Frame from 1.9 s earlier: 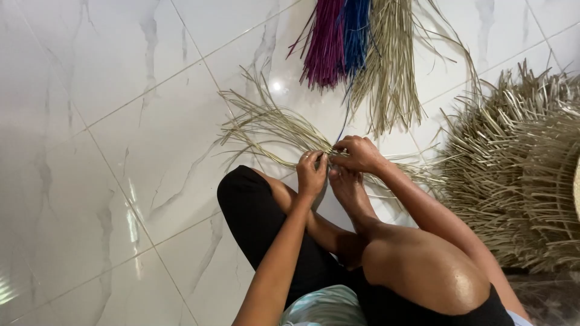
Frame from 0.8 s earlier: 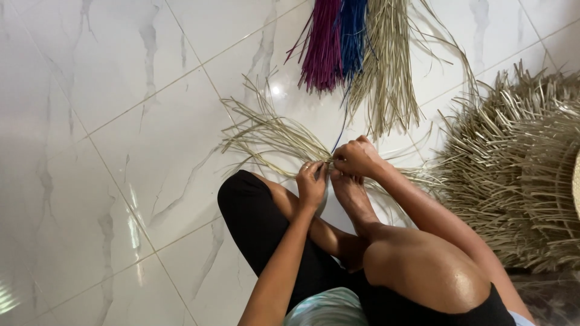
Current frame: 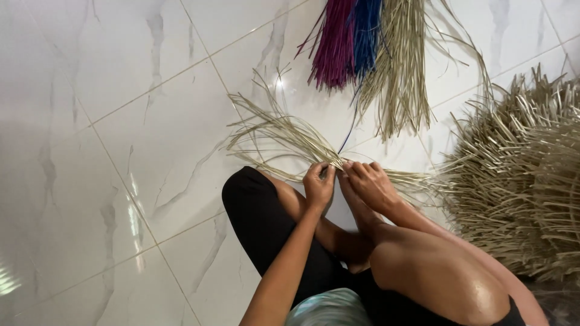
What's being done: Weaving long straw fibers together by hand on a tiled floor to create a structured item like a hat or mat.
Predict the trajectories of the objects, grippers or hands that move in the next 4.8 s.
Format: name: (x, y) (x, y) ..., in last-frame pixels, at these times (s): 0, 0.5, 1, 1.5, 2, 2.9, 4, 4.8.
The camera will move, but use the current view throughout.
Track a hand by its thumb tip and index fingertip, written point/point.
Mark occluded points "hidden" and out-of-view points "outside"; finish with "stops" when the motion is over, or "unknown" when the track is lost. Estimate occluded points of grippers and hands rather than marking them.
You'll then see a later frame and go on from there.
left hand: (333, 167)/(330, 168) (342, 165)/(334, 170) (339, 165)/(333, 173) (323, 162)/(323, 173) (307, 169)/(310, 180) (342, 168)/(311, 144) (332, 158)/(330, 156) (336, 160)/(333, 157)
right hand: (348, 180)/(345, 169) (344, 185)/(339, 176) (339, 159)/(339, 156) (304, 192)/(302, 194) (293, 197)/(294, 195) (332, 166)/(336, 161) (338, 153)/(344, 150) (340, 158)/(345, 154)

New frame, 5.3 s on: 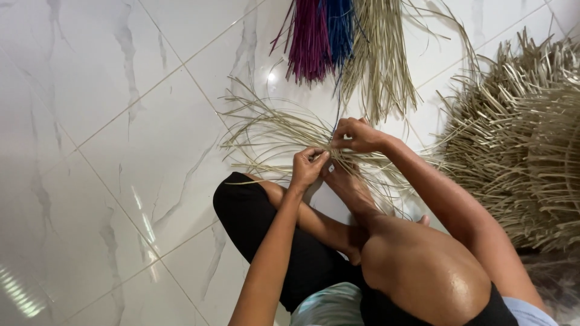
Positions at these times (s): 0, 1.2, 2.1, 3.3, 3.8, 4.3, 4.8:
right hand: (333, 148)/(338, 147) (315, 151)/(321, 145) (341, 169)/(341, 171) (339, 156)/(347, 159) (339, 165)/(337, 160) (330, 135)/(330, 134) (328, 140)/(323, 136)

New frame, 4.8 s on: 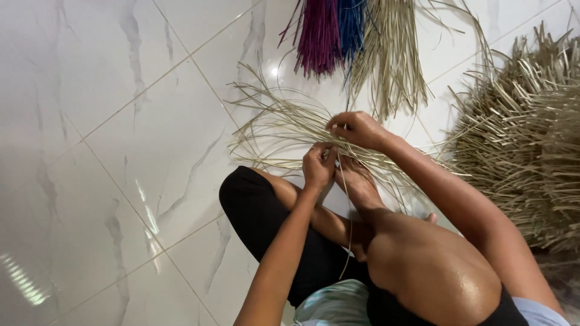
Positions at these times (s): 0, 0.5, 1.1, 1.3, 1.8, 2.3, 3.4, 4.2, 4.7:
right hand: (334, 132)/(329, 128) (344, 146)/(346, 148) (343, 158)/(349, 157) (351, 152)/(354, 152) (345, 150)/(353, 152) (347, 157)/(351, 157) (332, 142)/(333, 141) (348, 158)/(351, 159) (349, 154)/(353, 152)

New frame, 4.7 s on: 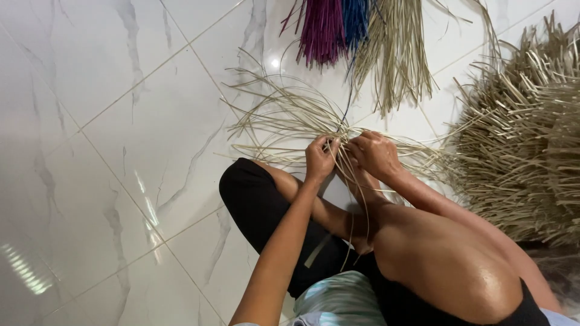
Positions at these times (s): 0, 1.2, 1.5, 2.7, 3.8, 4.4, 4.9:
right hand: (351, 147)/(355, 145) (345, 136)/(351, 134) (336, 139)/(341, 135) (351, 155)/(351, 151) (346, 141)/(350, 139) (349, 146)/(352, 145) (349, 147)/(346, 140)

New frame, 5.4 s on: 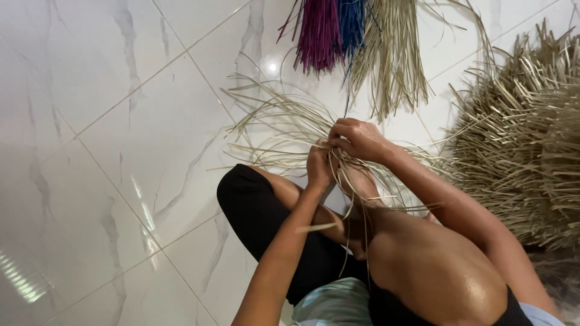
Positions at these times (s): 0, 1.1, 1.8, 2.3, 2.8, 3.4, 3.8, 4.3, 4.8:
partly woven bunch of natural straw: (334, 146) (336, 143) (338, 144) (342, 128) (329, 118) (344, 150) (346, 141) (334, 129) (340, 102)
left hand: (339, 147)/(340, 152) (343, 145)/(341, 147) (347, 148)/(341, 148) (349, 124)/(341, 124) (298, 110)/(332, 127) (332, 153)/(356, 118) (332, 134)/(331, 94) (244, 42)/(251, 41) (314, 108)/(290, 106)
right hand: (331, 143)/(336, 141) (345, 148)/(342, 145) (349, 166)/(352, 166) (340, 152)/(335, 137) (326, 141)/(344, 138) (363, 164)/(360, 161) (369, 162)/(364, 152) (379, 172)/(392, 172) (397, 170)/(398, 154)

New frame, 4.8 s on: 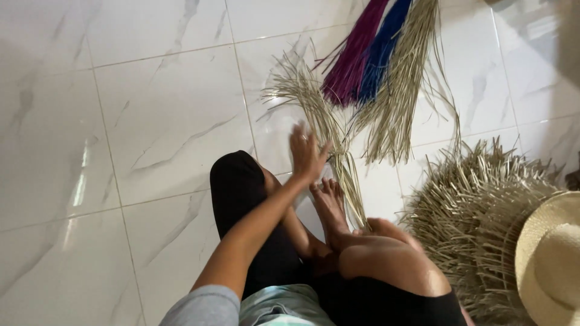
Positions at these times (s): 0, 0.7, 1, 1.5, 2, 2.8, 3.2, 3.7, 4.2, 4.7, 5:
partly woven bunch of natural straw: (339, 151) (337, 153) (335, 155) (334, 158) (339, 160) (341, 163) (325, 167) (321, 164) (330, 165) (322, 169) (320, 169)
left hand: (331, 139)/(314, 130) (327, 159)/(327, 157) (330, 163)/(327, 159) (329, 162)/(327, 159) (329, 162)/(330, 158) (331, 162)/(330, 159) (317, 171)/(317, 166) (314, 169)/(312, 162) (341, 158)/(339, 155) (312, 176)/(312, 183) (308, 174)/(310, 178)
right hand: (366, 221)/(368, 209) (345, 146)/(341, 132) (341, 159)/(339, 153) (336, 159)/(341, 156) (344, 166)/(344, 164) (348, 178)/(351, 175) (331, 219)/(342, 224) (362, 131)/(364, 135) (360, 142)/(357, 144) (321, 174)/(322, 173) (314, 169)/(322, 170)

